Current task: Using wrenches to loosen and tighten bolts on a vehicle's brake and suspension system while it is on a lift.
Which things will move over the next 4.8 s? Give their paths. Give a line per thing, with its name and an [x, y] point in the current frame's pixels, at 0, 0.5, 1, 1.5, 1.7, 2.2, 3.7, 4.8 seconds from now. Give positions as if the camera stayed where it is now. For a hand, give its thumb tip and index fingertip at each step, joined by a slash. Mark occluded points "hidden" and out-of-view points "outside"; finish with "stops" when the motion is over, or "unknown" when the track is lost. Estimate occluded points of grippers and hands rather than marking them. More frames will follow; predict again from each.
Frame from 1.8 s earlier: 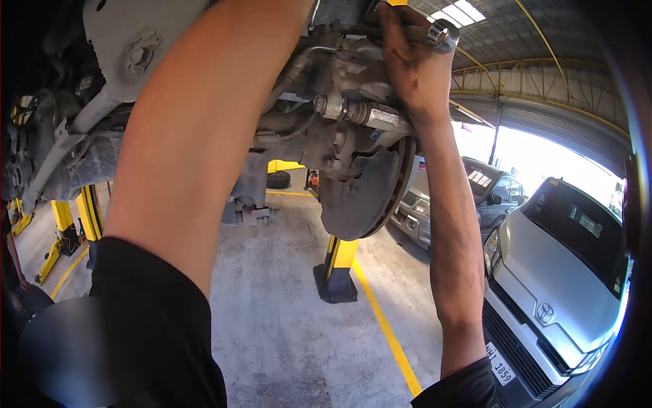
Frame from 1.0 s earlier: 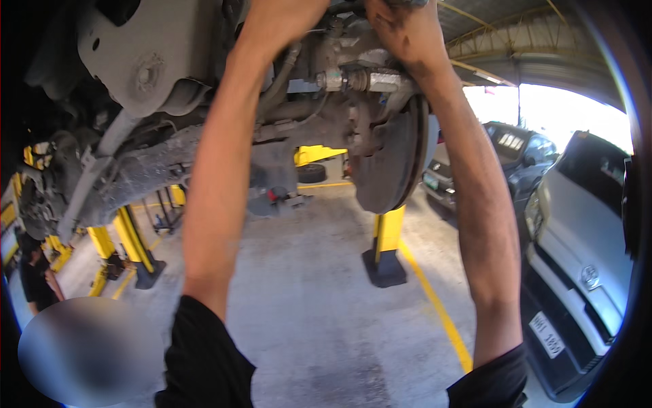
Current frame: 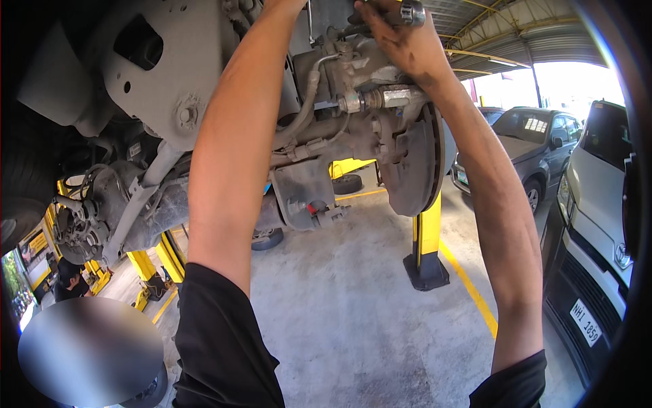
silver combination wrench: [309, 16] [285, 15] [291, 12] [280, 8] [276, 6] [270, 4] [276, 16] [252, 25]
chrome offset ring wrench: [395, 14] [358, 14] [339, 12] [335, 12] [334, 11] [331, 11] [346, 18] [344, 3]
left hand: outside outside [311, 13]/[293, 3] [299, 14]/outside [282, 3]/outside outside outside [276, 21]/[256, 14]
right hand: [340, 15]/[333, 5] [331, 15]/[330, 7] [324, 22]/[334, 3] [338, 10]/[349, 10] [337, 16]/[340, 9] [320, 34]/[318, 11] [327, 25]/[328, 11] [324, 20]/[337, 10]

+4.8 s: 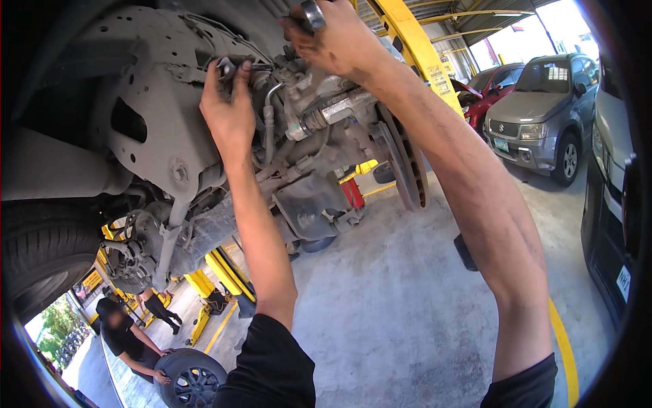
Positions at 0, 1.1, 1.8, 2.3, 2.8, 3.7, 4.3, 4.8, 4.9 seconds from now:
silver combination wrench: [230, 68] [259, 40] [266, 31] [268, 65] [234, 78] [253, 38] [275, 42] [272, 67] [273, 67]
chrome offset ring wrench: [307, 17] [301, 30] [310, 27] [303, 32] [305, 26] [303, 5] [314, 11] [309, 10] [314, 6]
left hand: [248, 60]/[232, 56] [259, 14]/[255, 21] [249, 7]/[244, 12] [276, 63]/[262, 58] [248, 67]/[239, 65] [247, 15]/[244, 24] [268, 10]/[265, 14] [262, 64]/[269, 60] [281, 68]/[270, 64]
right hand: [294, 41]/[305, 25] [291, 49]/[288, 34] [288, 45]/[287, 28] [291, 49]/[284, 31] [298, 41]/[286, 28] [297, 23]/[282, 18] [299, 41]/[284, 22] [300, 38]/[290, 18] [301, 37]/[293, 20]

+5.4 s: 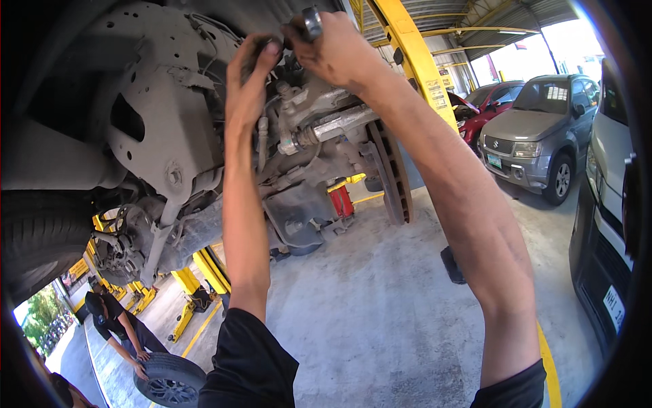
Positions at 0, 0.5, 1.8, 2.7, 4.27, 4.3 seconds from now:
silver combination wrench: [273, 59] [254, 44] [273, 45] [259, 62] [253, 42] [245, 45]
chrome offset ring wrench: [306, 28] [319, 27] [312, 32] [310, 36] [304, 39] [296, 41]
left hand: [254, 43]/[265, 42] [216, 2]/[232, 15] [244, 1]/[259, 12] [227, 33]/[252, 34] outside/[250, 7] outside/[241, 7]
right hand: [284, 51]/[297, 40] [308, 51]/[288, 33] [294, 54]/[300, 24] [293, 54]/[304, 45] [290, 60]/[301, 44] [282, 63]/[293, 46]

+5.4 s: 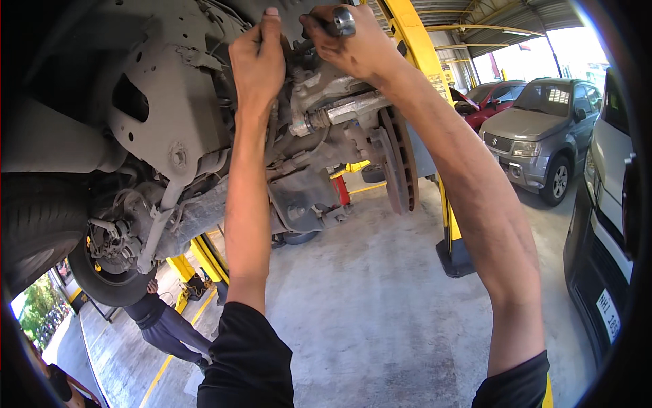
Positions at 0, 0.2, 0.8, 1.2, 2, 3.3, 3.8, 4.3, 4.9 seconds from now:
silver combination wrench: hidden hidden [255, 32] [266, 28] [273, 26] [271, 27] [276, 30] [269, 31] [262, 32]
left hand: [282, 14]/[285, 48] [266, 17]/[278, 51] outside/[224, 14] outside outside outside outside [278, 21]/[282, 48] outside
right hand: [311, 46]/[311, 32] [311, 44]/[313, 21] [315, 27]/[321, 27] [307, 34]/[312, 30] [300, 31]/[312, 34] [320, 32]/[319, 18] [318, 38]/[320, 13] [310, 42]/[314, 24] [321, 31]/[326, 30]

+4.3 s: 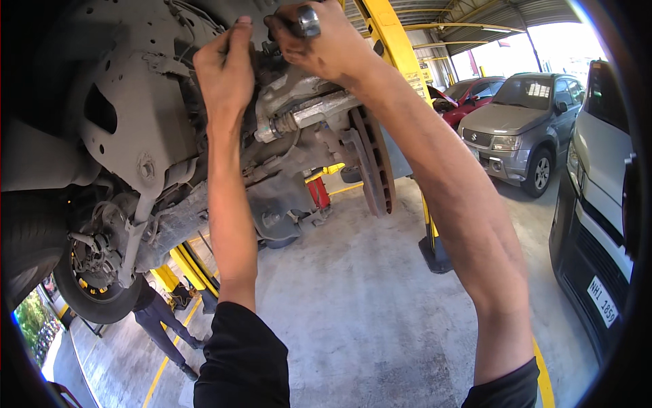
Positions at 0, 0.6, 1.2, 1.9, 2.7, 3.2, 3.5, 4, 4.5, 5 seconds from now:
silver combination wrench: [242, 31] [234, 33] [242, 29] [254, 26] [251, 56] [228, 55] [216, 46] [251, 28] [249, 26] [238, 57]
chrome offset ring wrench: [298, 24] [313, 22] [302, 27] [317, 20] [304, 22] [286, 17] [292, 19] [306, 23] [298, 19] [303, 21]
left hand: [247, 20]/[252, 48] outside outside outside [263, 60]/[248, 46] [241, 53]/[227, 46] [211, 23]/[201, 28] outside/[221, 1] outside/[234, 2] [253, 62]/[245, 46]
right hand: [280, 41]/[285, 23] [292, 29]/[297, 28] [270, 30]/[284, 29] [291, 31]/[293, 8] [280, 36]/[292, 29] [267, 43]/[281, 15] [274, 42]/[290, 15] [276, 42]/[285, 19] [276, 40]/[291, 13] [281, 29]/[293, 23]

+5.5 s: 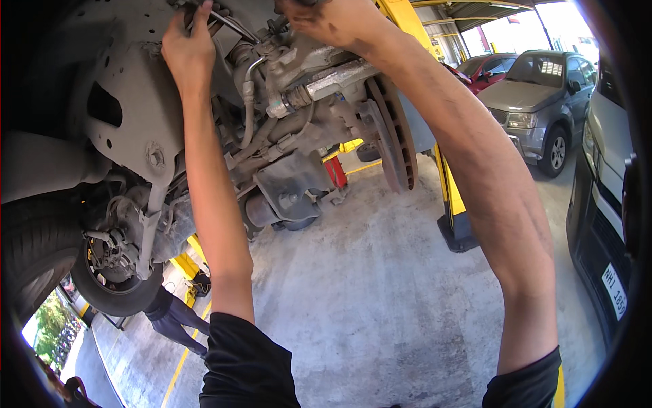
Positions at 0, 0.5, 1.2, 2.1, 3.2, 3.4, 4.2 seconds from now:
silver combination wrench: [220, 18] [250, 14] [243, 15] [227, 25] [242, 22] [249, 17] [253, 29]
chrome offset ring wrench: [304, 2] [302, 4] outside outside outside outside outside
left hand: [206, 3]/[201, 6] outside outside [216, 11]/[210, 16] outside outside [242, 24]/[244, 25]
right hand: [287, 9]/[293, 1] [273, 28]/[286, 8] [280, 20]/outside [291, 12]/outside [282, 18]/outside [288, 13]/outside [286, 17]/[303, 11]

